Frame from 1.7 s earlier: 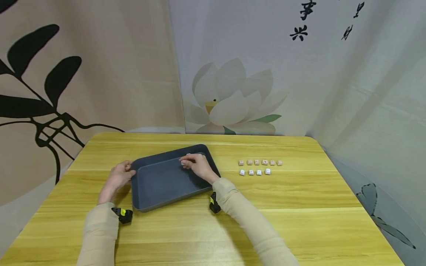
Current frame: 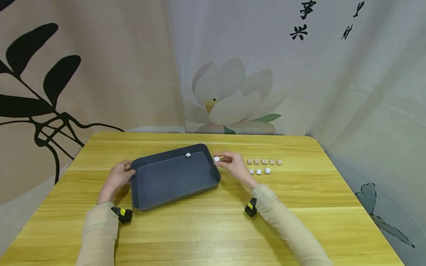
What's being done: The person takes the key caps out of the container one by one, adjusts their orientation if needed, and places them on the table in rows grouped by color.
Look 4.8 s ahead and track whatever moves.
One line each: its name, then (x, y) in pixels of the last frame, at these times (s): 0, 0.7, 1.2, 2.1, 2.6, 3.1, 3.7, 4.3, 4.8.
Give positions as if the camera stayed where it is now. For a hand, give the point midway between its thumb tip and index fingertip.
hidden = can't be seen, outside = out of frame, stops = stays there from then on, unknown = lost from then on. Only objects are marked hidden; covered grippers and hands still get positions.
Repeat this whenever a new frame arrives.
white key cap: (216, 159) (237, 159) (251, 158) (274, 165) (275, 170) stops
right hand: (210, 159) (231, 159) (245, 158) (269, 164) (269, 170) (269, 170) (246, 148) (199, 146) (183, 150)

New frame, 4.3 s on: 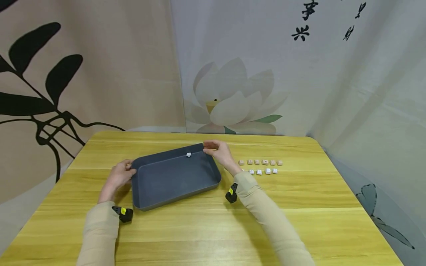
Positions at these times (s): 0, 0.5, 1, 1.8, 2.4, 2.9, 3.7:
white key cap: (189, 154) (189, 155) (188, 155) (192, 156) (199, 154) (222, 158) (263, 158)
right hand: (199, 146) (184, 150) (184, 155) (187, 156) (194, 155) (216, 159) (257, 157)

